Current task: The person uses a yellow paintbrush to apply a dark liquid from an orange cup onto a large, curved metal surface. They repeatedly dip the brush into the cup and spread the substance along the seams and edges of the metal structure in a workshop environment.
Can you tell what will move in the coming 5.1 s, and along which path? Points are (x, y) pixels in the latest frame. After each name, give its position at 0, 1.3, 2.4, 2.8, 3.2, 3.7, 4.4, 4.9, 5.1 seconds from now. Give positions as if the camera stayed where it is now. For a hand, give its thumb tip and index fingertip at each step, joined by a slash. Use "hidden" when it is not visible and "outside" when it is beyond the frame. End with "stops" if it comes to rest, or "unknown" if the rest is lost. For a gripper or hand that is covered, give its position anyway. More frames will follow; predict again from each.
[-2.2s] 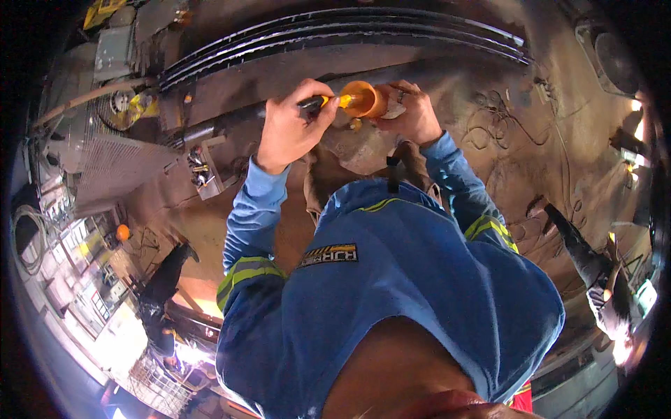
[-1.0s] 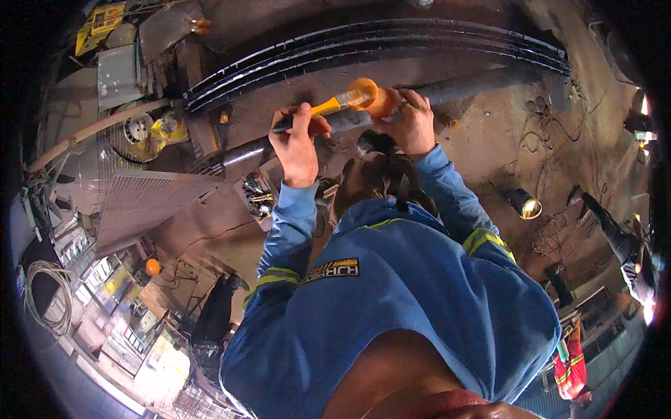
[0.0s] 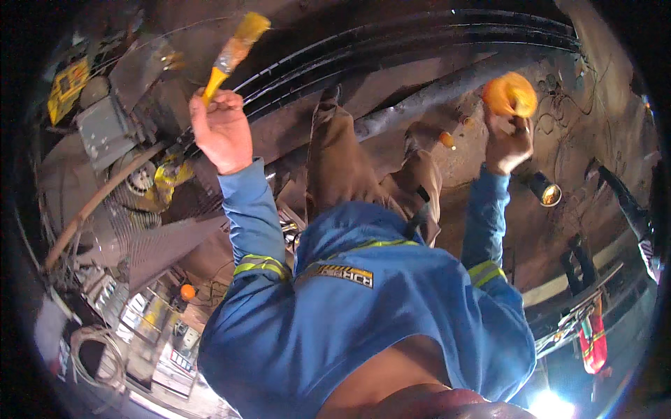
yellow paintbrush: (224, 65) (385, 49) (367, 60) (399, 35) (386, 39) (425, 30) (459, 25) (444, 34) (465, 35)
orange cup: (510, 96) (472, 137) (445, 133) (427, 128) (438, 136) (438, 133) (437, 124) (431, 109) (430, 106)
left hand: (190, 104)/(202, 91) (386, 45)/(382, 45) (364, 58)/(361, 58) (400, 28)/(394, 29) (391, 32)/(386, 32) (427, 24)/(423, 25) (460, 21)/(456, 20) (448, 36)/(442, 31) (471, 34)/(467, 32)
right hand: (489, 107)/(508, 105) (455, 138)/(468, 137) (433, 131)/(446, 134) (419, 135)/(435, 135) (428, 142)/(445, 144) (427, 139)/(446, 141) (428, 127)/(444, 128) (422, 110)/(435, 111) (421, 108)/(434, 108)

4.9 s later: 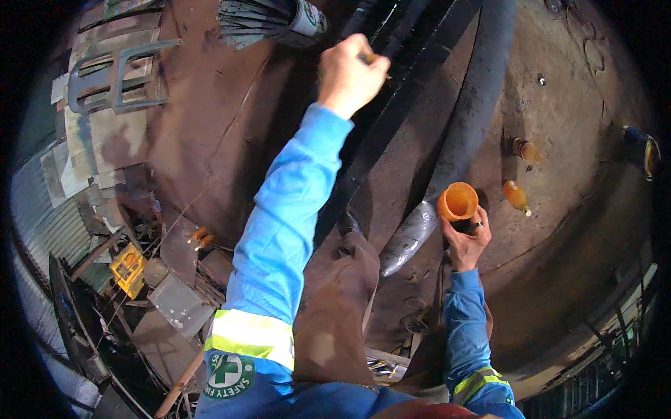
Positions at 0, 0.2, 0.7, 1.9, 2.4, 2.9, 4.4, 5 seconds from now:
yellow paintbrush: (372, 61) (400, 28) (377, 89) (314, 198) (308, 223) (339, 223) (338, 294) (245, 306)
orange cup: (457, 202) (453, 199) (453, 201) (487, 214) (444, 205) (438, 227) (378, 257) (291, 273)
left hand: (382, 57)/(366, 60) (405, 18)/(396, 20) (374, 95)/(366, 86) (313, 196)/(307, 200) (301, 234)/(301, 237) (340, 234)/(335, 235) (344, 297)/(338, 288) (247, 308)/(245, 303)
right hand: (446, 215)/(465, 201) (442, 213)/(462, 199) (441, 214)/(463, 199) (469, 231)/(488, 213) (449, 221)/(452, 196) (448, 237)/(451, 213) (397, 262)/(380, 246) (308, 283)/(284, 262)

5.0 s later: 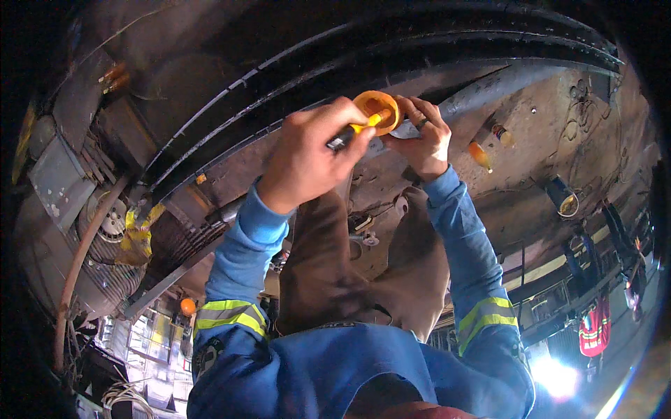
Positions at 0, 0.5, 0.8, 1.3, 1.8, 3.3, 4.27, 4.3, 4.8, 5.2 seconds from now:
yellow paintbrush: (361, 127) (367, 126) (354, 124) (323, 134) (228, 152) (291, 91) (360, 66) (347, 71) (360, 64) (363, 77)
orange cup: (377, 113) (401, 115) (402, 116) (405, 111) (490, 96) (485, 132) (486, 141) (487, 141) (480, 135) (476, 132)
left hand: (371, 130)/(365, 122) (351, 124)/(349, 124) (329, 124)/(333, 129) (290, 154)/(292, 146) (205, 174)/(207, 168) (293, 80)/(282, 82) (361, 53)/(352, 56) (348, 61)/(339, 64) (360, 57)/(353, 60) (361, 69)/(354, 72)
right hand: (386, 133)/(397, 97) (411, 134)/(422, 103) (412, 135)/(425, 104) (410, 137)/(425, 107) (471, 111)/(490, 103) (471, 145)/(489, 133) (474, 154)/(492, 140) (473, 153)/(491, 140) (465, 150)/(482, 136) (461, 149)/(480, 134)

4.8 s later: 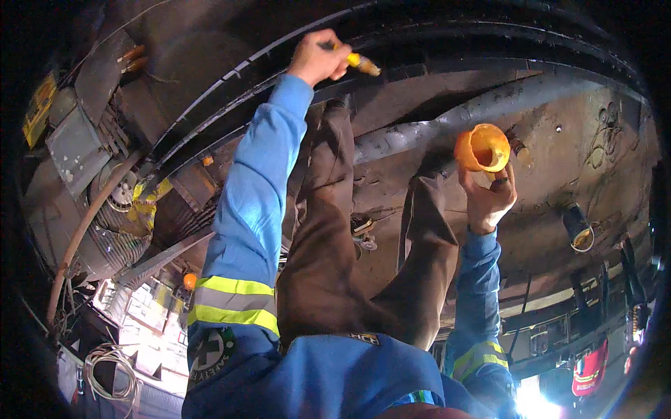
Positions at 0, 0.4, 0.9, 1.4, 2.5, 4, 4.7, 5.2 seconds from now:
yellow paintbrush: (351, 59) (353, 73) (376, 79) (264, 111) (249, 119) (336, 68) (303, 66) (262, 110)
orange cup: (482, 149) (477, 145) (485, 153) (465, 141) (429, 141) (436, 142) (481, 171) (507, 166)
left hand: (351, 51)/(344, 54) (351, 64)/(344, 67) (381, 84)/(371, 81) (266, 104)/(257, 108) (249, 123)/(246, 117) (338, 66)/(330, 66) (308, 66)/(298, 69) (256, 108)/(251, 112)
right hand: (462, 165)/(485, 150) (456, 163)/(481, 148) (466, 169)/(490, 155) (448, 156)/(471, 139) (414, 161)/(435, 141) (419, 161)/(444, 139) (465, 186)/(489, 169) (494, 181)/(514, 167)

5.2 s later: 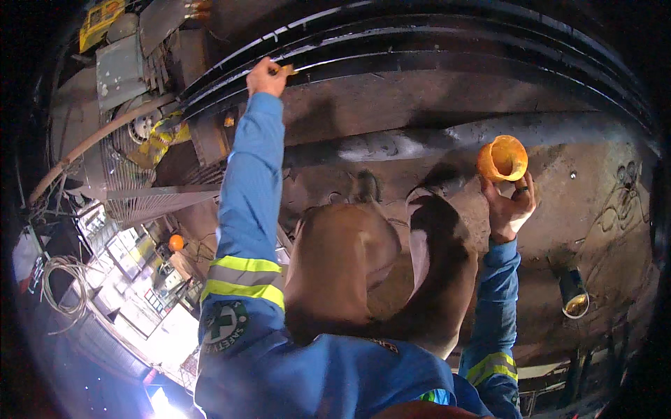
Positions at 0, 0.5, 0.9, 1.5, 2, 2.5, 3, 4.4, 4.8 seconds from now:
yellow paintbrush: (283, 71) (267, 81) (279, 109) (356, 110) (355, 110) (357, 111) (324, 102) (336, 65) (281, 89)
orange cup: (502, 159) (433, 124) (379, 95) (383, 95) (387, 97) (398, 96) (391, 88) (412, 89) (409, 88)
left hand: (279, 68)/(273, 69) (271, 90)/(263, 88) (276, 121)/(271, 120) (356, 111)/(354, 109) (349, 112)/(346, 105) (346, 118)/(347, 112) (314, 115)/(327, 112) (342, 75)/(334, 74) (288, 95)/(282, 97)
right hand: (486, 174)/(509, 162) (426, 142)/(437, 121) (385, 112)/(383, 94) (396, 109)/(391, 91) (401, 110)/(395, 90) (410, 110)/(408, 90) (400, 104)/(404, 83) (420, 106)/(419, 88) (418, 107)/(416, 85)

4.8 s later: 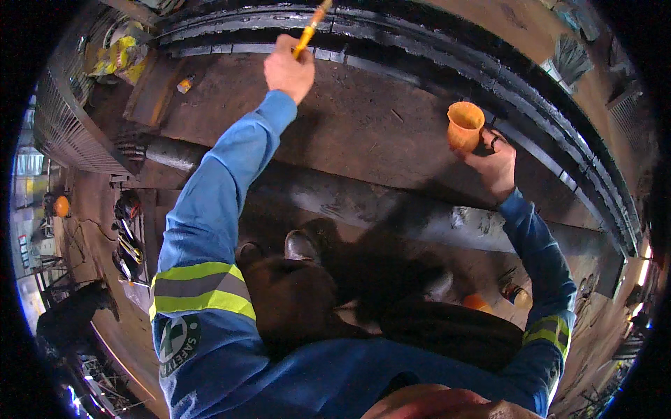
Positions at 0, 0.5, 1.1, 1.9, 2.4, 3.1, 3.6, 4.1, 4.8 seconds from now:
yellow paintbrush: (307, 35) (321, 33) (321, 30) (327, 49) (444, 73) (456, 88) (447, 73) (478, 97) (380, 55)
orange cup: (464, 127) (464, 128) (464, 128) (466, 124) (469, 131) (466, 140) (462, 147) (466, 159) (455, 158)
left hand: (308, 48)/(298, 47) (317, 49)/(311, 44) (317, 43)/(309, 42) (328, 63)/(320, 63) (435, 87)/(427, 82) (447, 102)/(441, 94) (441, 83)/(432, 77) (470, 112)/(462, 108) (382, 66)/(374, 70)
right hand: (462, 155)/(474, 128) (463, 156)/(474, 130) (464, 155)/(476, 129) (462, 151)/(475, 126) (466, 156)/(479, 133) (462, 167)/(478, 142) (458, 174)/(473, 149) (466, 182)/(480, 162) (453, 181)/(467, 158)

